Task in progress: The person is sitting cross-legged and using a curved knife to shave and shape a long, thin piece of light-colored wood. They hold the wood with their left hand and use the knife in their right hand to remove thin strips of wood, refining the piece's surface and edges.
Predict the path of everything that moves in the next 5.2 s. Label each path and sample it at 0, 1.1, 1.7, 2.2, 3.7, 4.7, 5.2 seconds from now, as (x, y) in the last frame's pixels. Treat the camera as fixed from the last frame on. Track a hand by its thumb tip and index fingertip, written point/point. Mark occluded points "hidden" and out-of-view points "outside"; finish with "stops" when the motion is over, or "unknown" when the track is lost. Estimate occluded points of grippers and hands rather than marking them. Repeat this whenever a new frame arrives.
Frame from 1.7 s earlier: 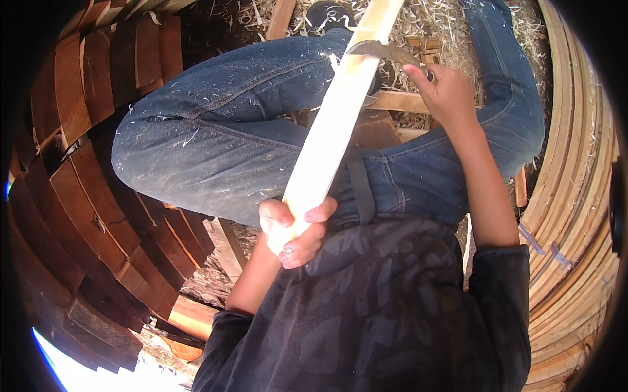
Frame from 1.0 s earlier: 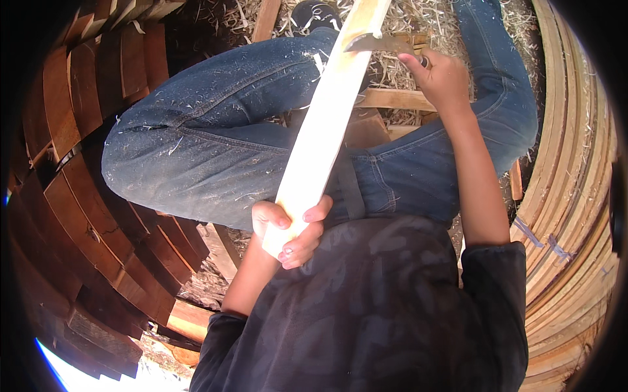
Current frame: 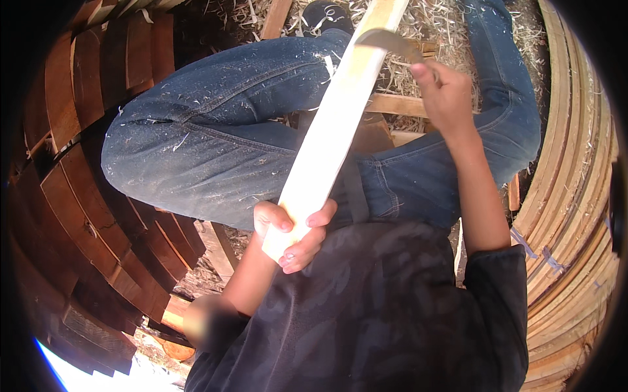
long light-colored wooden slat: (336, 120) (350, 127) (357, 117) (365, 101) (370, 97) (368, 93) (363, 99)
curved knife: (398, 45) (367, 107) (422, 11) (383, 114) (438, 21) (436, 15) (404, 54)
left hand: (279, 225)/(305, 220) (324, 218)/(333, 207) (327, 214)/(336, 202) (337, 216)/(323, 201) (338, 202)/(321, 188) stops
right hand: (407, 68)/(426, 88) (388, 112)/(394, 114) (446, 48)/(457, 51) (417, 111)/(425, 116) (455, 51)/(464, 53) (466, 47)/(475, 46) (438, 70)/(447, 67)

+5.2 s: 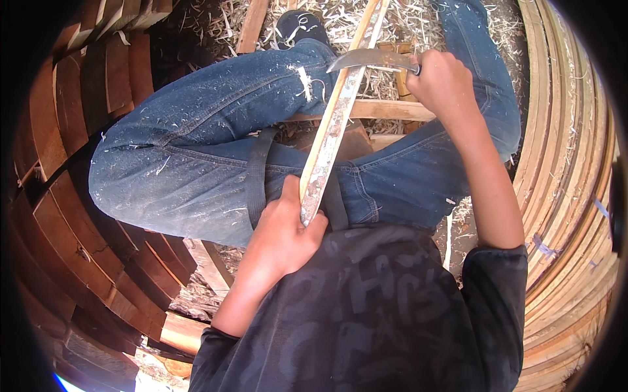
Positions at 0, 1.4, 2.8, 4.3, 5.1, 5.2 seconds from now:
long light-colored wooden slat: (339, 108) (346, 106) (309, 133) (348, 146) (336, 141) (335, 139)
curved knife: (379, 59) (459, 21) (361, 127) (356, 138) (390, 39) (413, 25)
left hand: (320, 213)/(302, 200) (321, 213)/(303, 199) (281, 247)/(310, 180) (318, 258)/(351, 214) (309, 250)/(341, 207) (307, 249)/(341, 206)
right hand: (413, 72)/(422, 68) (465, 48)/(476, 49) (360, 144)/(379, 150) (385, 153)/(390, 148) (410, 75)/(424, 78) (429, 64)/(440, 70)

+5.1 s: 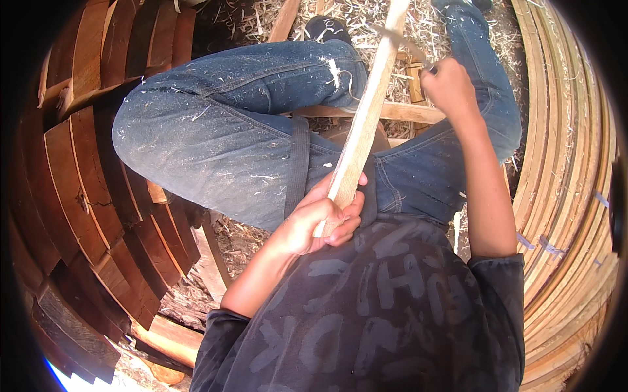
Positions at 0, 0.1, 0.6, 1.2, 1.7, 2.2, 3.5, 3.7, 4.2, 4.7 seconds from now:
long light-colored wooden slat: (367, 114) (367, 112) (366, 114) (361, 112) (364, 112) (368, 104) (367, 110) (364, 112) (373, 107) (373, 102)
curved knife: (408, 45) (427, 34) (351, 170) (363, 132) (364, 122) (354, 118) (393, 42) (356, 72) (410, 36) (403, 30)
left hand: (336, 216)/(367, 180) (334, 215)/(367, 180) (333, 213)/(366, 180) (331, 204)/(362, 174) (330, 202)/(362, 176) (331, 205)/(361, 179) (339, 207)/(365, 179) (341, 210)/(364, 180) (346, 209)/(367, 176) (347, 203)/(368, 173)
right hand: (425, 76)/(436, 81) (441, 67)/(450, 75) (384, 178)/(398, 179) (400, 133)/(406, 125) (397, 139)/(404, 134) (397, 123)/(402, 114) (420, 74)/(429, 73) (409, 80)/(419, 79) (429, 54)/(438, 53) (432, 48)/(441, 46)

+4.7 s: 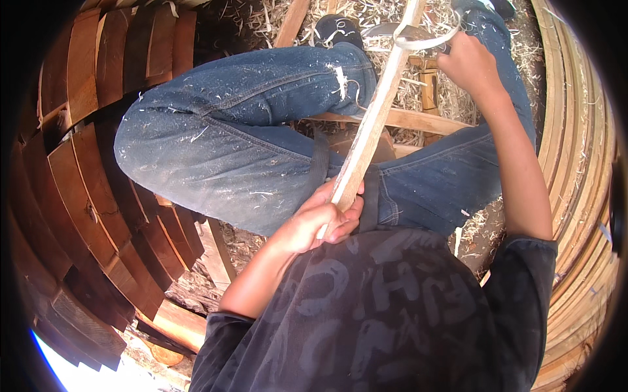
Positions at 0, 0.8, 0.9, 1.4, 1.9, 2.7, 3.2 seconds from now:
long light-colored wooden slat: (375, 118) (379, 110) (377, 103) (389, 92) (386, 95) (368, 114) (373, 99)
curved knife: (414, 33) (420, 24) (414, 24) (409, 48) (402, 52) (389, 95) (413, 46)
left hand: (341, 222)/(366, 191) (341, 222)/(366, 191) (341, 219)/(366, 189) (349, 218)/(372, 187) (349, 218)/(371, 186) (339, 203)/(364, 181) (340, 204)/(367, 180)
right hand: (445, 55)/(454, 53) (447, 40)/(457, 41) (447, 52)/(454, 52) (445, 64)/(452, 63) (437, 70)/(446, 68) (399, 111)/(425, 130) (426, 52)/(448, 71)

